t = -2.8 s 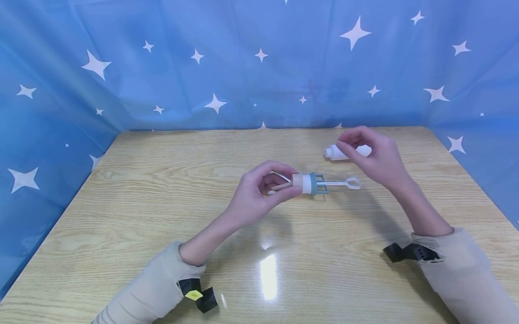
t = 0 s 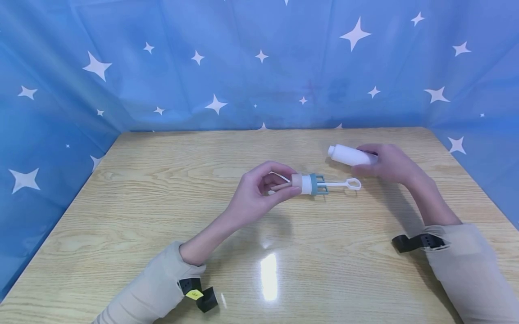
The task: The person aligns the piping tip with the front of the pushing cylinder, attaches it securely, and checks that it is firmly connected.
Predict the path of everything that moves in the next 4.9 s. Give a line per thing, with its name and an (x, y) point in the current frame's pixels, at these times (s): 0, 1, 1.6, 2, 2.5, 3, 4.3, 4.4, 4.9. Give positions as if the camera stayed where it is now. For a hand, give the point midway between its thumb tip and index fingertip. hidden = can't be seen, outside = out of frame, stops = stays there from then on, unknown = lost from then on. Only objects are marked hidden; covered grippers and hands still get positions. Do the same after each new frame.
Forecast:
pink piping tip: (289, 183) (288, 181) (287, 180) (286, 178) (282, 172) stops
white piping cylinder with pink plunger: (350, 156) (341, 147) (334, 153) (329, 158) (326, 163) (324, 168) (321, 171) stops
left hand: (302, 185) (300, 183) (300, 181) (298, 180) (295, 174) stops
right hand: (360, 161) (350, 151) (347, 160) (343, 164) (340, 171) (336, 175) (334, 179) stops

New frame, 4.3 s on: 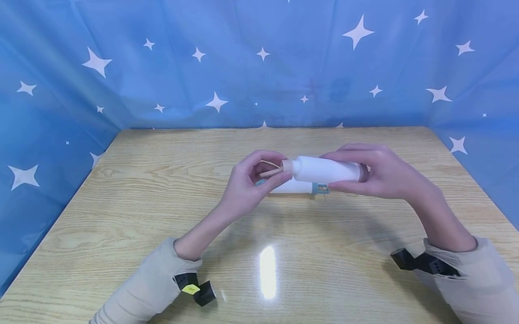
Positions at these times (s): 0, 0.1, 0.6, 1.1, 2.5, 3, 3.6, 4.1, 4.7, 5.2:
white piping cylinder with pink plunger: (323, 170) (323, 171) (322, 173) (320, 172) (317, 174) stops
right hand: (335, 178) (334, 178) (331, 179) (331, 179) (327, 181) stops

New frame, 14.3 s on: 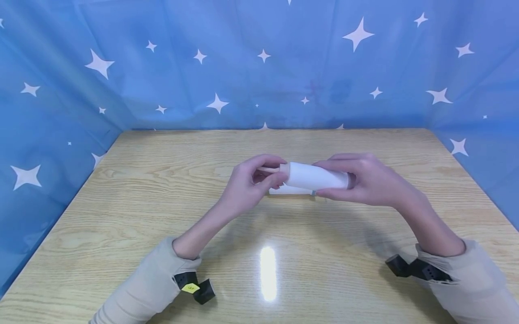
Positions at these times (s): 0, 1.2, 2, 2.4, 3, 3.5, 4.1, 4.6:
pink piping tip: (277, 170) (276, 170) (267, 163) (266, 158) (267, 156) (264, 153) (263, 156) (262, 159)
white piping cylinder with pink plunger: (315, 177) (314, 175) (305, 168) (303, 162) (301, 157) (296, 153) (293, 155) (291, 159)
left hand: (293, 171) (290, 173) (281, 164) (279, 159) (280, 155) (277, 153) (275, 155) (273, 158)
right hand: (321, 185) (324, 182) (330, 174) (327, 167) (323, 160) (317, 156) (315, 158) (313, 160)

